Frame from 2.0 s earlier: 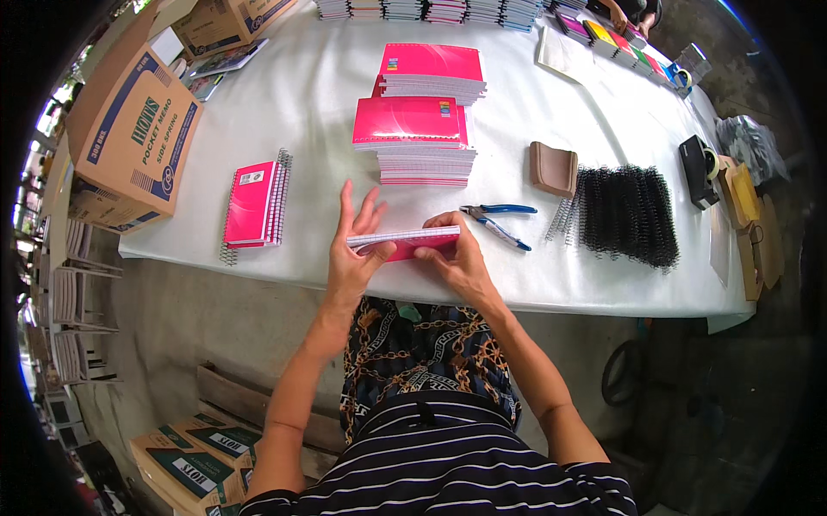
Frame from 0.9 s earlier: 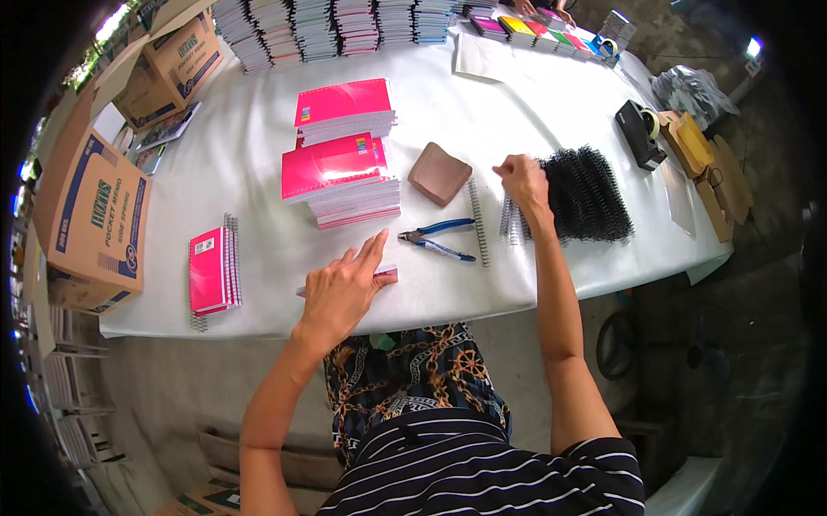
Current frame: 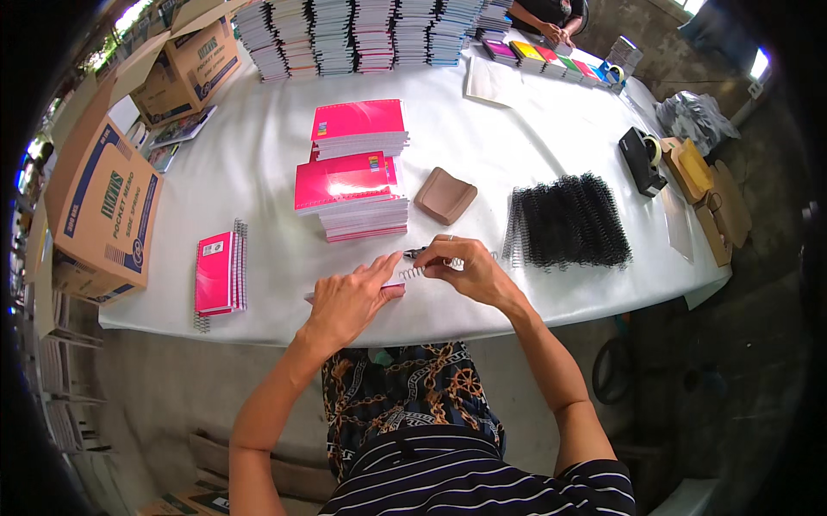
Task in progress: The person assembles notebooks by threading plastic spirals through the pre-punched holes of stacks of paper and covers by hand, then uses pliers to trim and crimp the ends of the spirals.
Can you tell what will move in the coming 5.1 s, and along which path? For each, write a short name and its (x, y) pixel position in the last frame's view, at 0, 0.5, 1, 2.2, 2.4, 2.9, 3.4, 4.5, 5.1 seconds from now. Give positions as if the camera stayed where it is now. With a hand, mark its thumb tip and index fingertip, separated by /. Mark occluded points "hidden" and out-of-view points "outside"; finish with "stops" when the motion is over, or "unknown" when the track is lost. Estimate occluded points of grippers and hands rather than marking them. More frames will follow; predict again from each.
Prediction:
pink notebook: (368, 293) (369, 289) (370, 287) (361, 294) (357, 307) (366, 312) (363, 304) (373, 291) (389, 284)
black spiral coil: (442, 267) (442, 272) (441, 269) (448, 274) (440, 297) (452, 298) (440, 302) (419, 287) (410, 277)
brown pad: (445, 195) (445, 195) (445, 195) (445, 195) (445, 195) (402, 292) (389, 292) (383, 273) (369, 272)
left hand: (399, 292)/(394, 252) (399, 292)/(396, 250) (400, 291)/(398, 247) (404, 297)/(410, 258) (402, 319)/(415, 289) (391, 316)/(389, 256) (390, 311)/(386, 247) (374, 294)/(339, 226) (380, 284)/(345, 226)
right hand: (424, 274)/(415, 266) (433, 274)/(415, 268) (431, 274)/(420, 267) (420, 281)/(418, 277) (437, 244)/(439, 220) (450, 279)/(434, 271) (449, 287)/(425, 279) (398, 271)/(394, 269) (411, 264)/(400, 257)

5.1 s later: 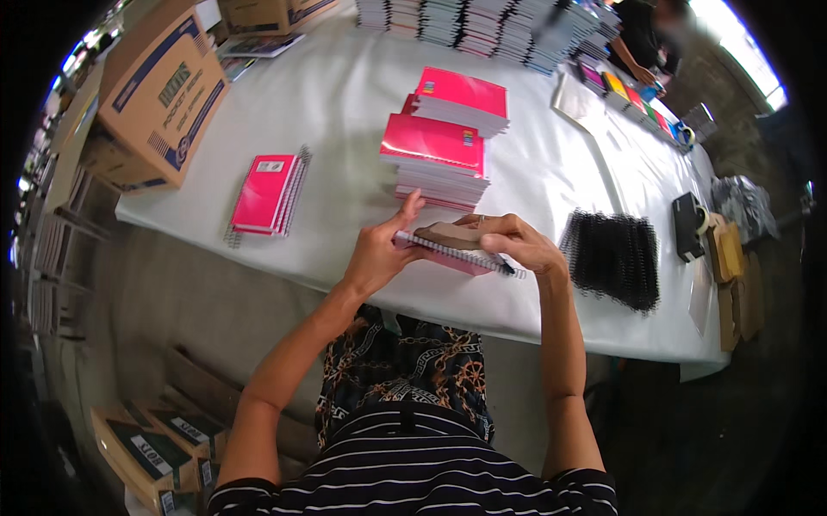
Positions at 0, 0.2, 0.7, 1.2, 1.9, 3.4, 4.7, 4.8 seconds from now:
pink notebook: (447, 255) (444, 254) (447, 259) (443, 254) (412, 218) (261, 191) stops
pink notebook: (430, 141) (430, 141) (430, 141) (430, 141) (430, 141) (455, 154) (418, 256) (421, 256)
black spiral coil: (465, 255) (457, 249) (455, 253) (444, 243) (418, 220) (283, 193) stops
blue-handled pliers: (504, 267) (504, 267) (504, 267) (486, 230) (431, 277) (523, 253) stops
brown pad: (452, 236) (451, 233) (501, 214) (558, 207) stops
left hand: (431, 253)/(418, 186) (428, 253)/(416, 188) (425, 256)/(431, 215) (421, 251)/(428, 219) (403, 247)/(403, 201) (391, 186)/(357, 143) (401, 258)/(445, 227) (402, 258)/(446, 225)
right hand: (476, 243)/(459, 234) (475, 241)/(459, 231) (524, 236)/(505, 217) (493, 258)/(496, 226) (425, 289)/(429, 255) (490, 153)/(493, 161) (554, 209)/(556, 208) (555, 211)/(555, 209)

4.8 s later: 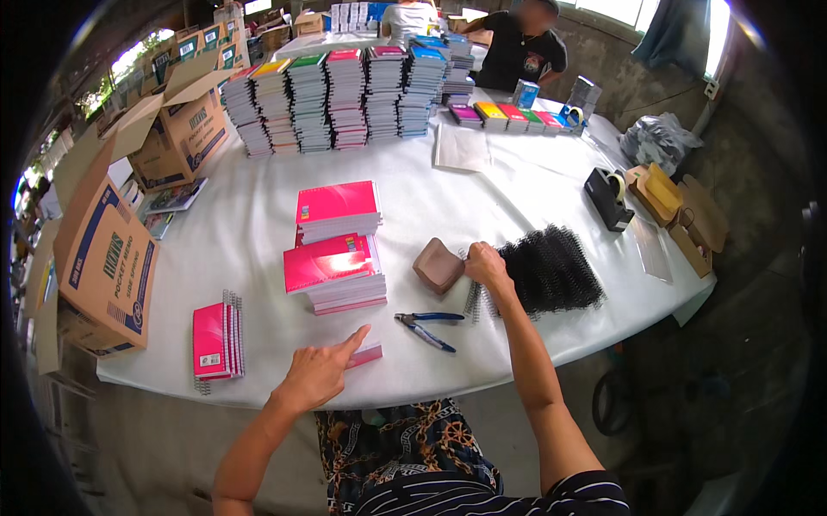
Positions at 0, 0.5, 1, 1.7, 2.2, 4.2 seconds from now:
pink notebook: (354, 357) (357, 358) (351, 355) (352, 355) (348, 367) (342, 374)
black spiral coil: (472, 289) (485, 276) (411, 330) (409, 327) (407, 333) (413, 340)
brown pad: (438, 266) (438, 266) (438, 266) (438, 266) (438, 266) (375, 338)
left hand: (342, 364)/(365, 324) (361, 359)/(364, 320) (363, 353)/(366, 318) (366, 350)/(362, 318) (382, 355)/(378, 327) (370, 355)/(354, 333)
right hand: (470, 262)/(470, 259) (489, 242)/(488, 235) (390, 339)/(380, 326) (397, 336)/(392, 325) (400, 338)/(398, 334) (405, 324)/(378, 318)

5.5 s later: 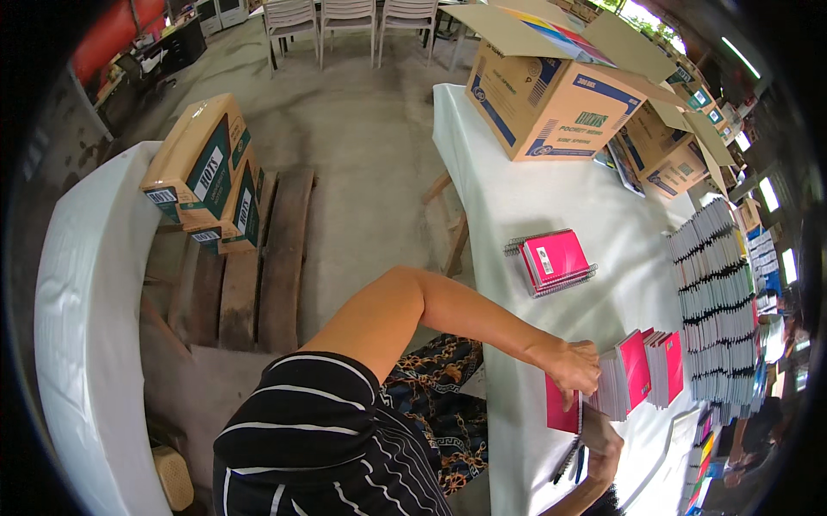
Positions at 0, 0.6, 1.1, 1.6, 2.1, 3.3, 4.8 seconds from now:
pink notebook: (563, 402) (566, 412) (567, 416) (571, 423) (568, 421) (566, 411) (597, 386)
black spiral coil: (576, 441) (579, 435) (577, 431) (578, 434) (571, 417) (569, 406) (598, 387)
blue-handled pliers: (572, 461) (572, 461) (572, 461) (572, 461) (572, 461) (572, 461) (578, 428)
brown pad: (593, 427) (590, 424) (587, 417) (591, 425) (611, 455) (603, 478) (603, 478)
left hand: (560, 412)/(574, 387) (566, 413)/(622, 371) (564, 414)/(612, 361) (563, 411)/(611, 369) (562, 407)/(594, 384) (560, 402)/(595, 386) (566, 391)/(612, 372)
right hand: (602, 441)/(595, 414) (590, 433)/(584, 415) (588, 427)/(586, 407) (602, 447)/(599, 420) (604, 469)/(613, 451) (570, 420)/(584, 417) (557, 431)/(585, 420)

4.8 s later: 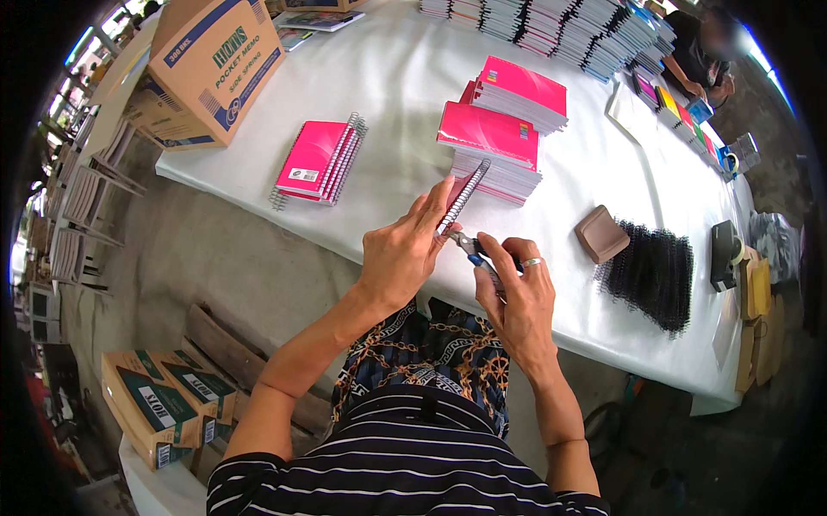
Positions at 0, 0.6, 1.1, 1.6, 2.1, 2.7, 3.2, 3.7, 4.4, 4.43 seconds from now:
pink notebook: (456, 200) (364, 158) (336, 106) (320, 156) stops
pink notebook: (488, 134) (488, 134) (488, 134) (478, 132) (491, 149) (472, 236) (465, 239) (465, 241) (462, 232) (462, 231)
black spiral coil: (464, 197) (370, 161) (309, 98) (344, 160) (337, 159) stops
black spiral coil: hidden hidden hidden hidden hidden hidden hidden (601, 261) (534, 237) (535, 237)
blue-handled pliers: (479, 259) (542, 236) (529, 256) stops
brown pad: (602, 233) (602, 233) (602, 233) (602, 233) (602, 233) (602, 233) (602, 227) (574, 228) stops
left hand: (445, 234)/(450, 176) (358, 186)/(356, 139) (252, 105)/(288, 76) (308, 145)/(306, 119) (495, 239)/(475, 165) (457, 236)/(443, 169) (484, 243)/(511, 203) (495, 251)/(509, 207) (516, 251)/(517, 210) (516, 251)/(517, 211)
right hand: (477, 275)/(484, 239) (546, 242)/(545, 234) (349, 140)/(344, 106) (468, 152)/(468, 125) (505, 165)/(511, 159) (477, 246)/(484, 236) (580, 231)/(592, 216) (592, 217)/(606, 221) (540, 243)/(530, 232) (540, 243)/(530, 233)

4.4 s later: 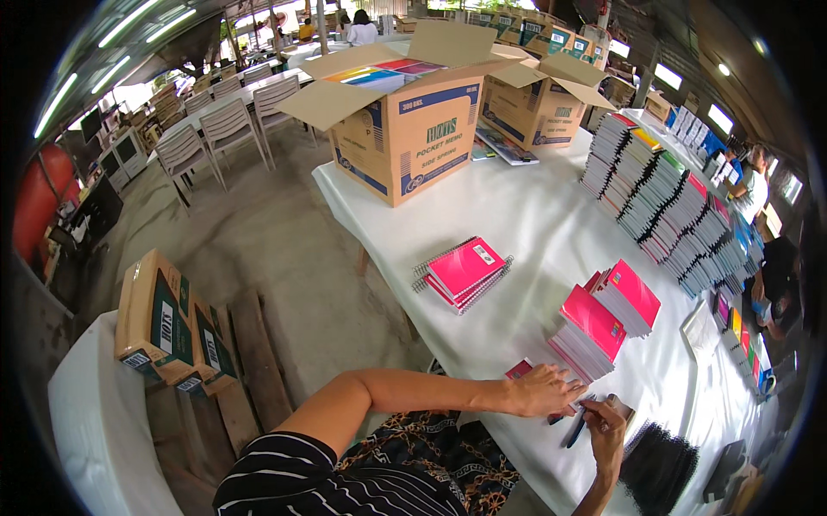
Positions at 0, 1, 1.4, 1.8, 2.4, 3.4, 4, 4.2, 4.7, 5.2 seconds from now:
pink notebook: (536, 383) (535, 385) (538, 384) (549, 391) (548, 391) (546, 397) (544, 390) (541, 389) (552, 386) (551, 391)
black spiral coil: (585, 410) (583, 416) (582, 414) (584, 423) (567, 450) (576, 421) (576, 408) (569, 397) (571, 389) (566, 388)
brown pad: (618, 410) (618, 410) (618, 410) (618, 410) (614, 415) (581, 396) (574, 381) (566, 372) (583, 382) (580, 387)
left hand: (566, 416)/(582, 386) (562, 419)/(578, 389) (561, 413)/(574, 385) (552, 405)/(579, 383) (547, 422)/(571, 414) (545, 406)/(578, 363) (541, 392)/(580, 349) (545, 384)/(574, 321) (553, 383)/(564, 311) (549, 381)/(565, 317)
right hand: (586, 417)/(583, 406) (582, 423)/(580, 413) (580, 425)/(579, 410) (574, 419)/(581, 409) (609, 428)/(620, 407) (588, 403)/(579, 392) (595, 399)/(587, 385) (596, 390)/(589, 379) (596, 387)/(587, 375) (598, 388)/(579, 376)

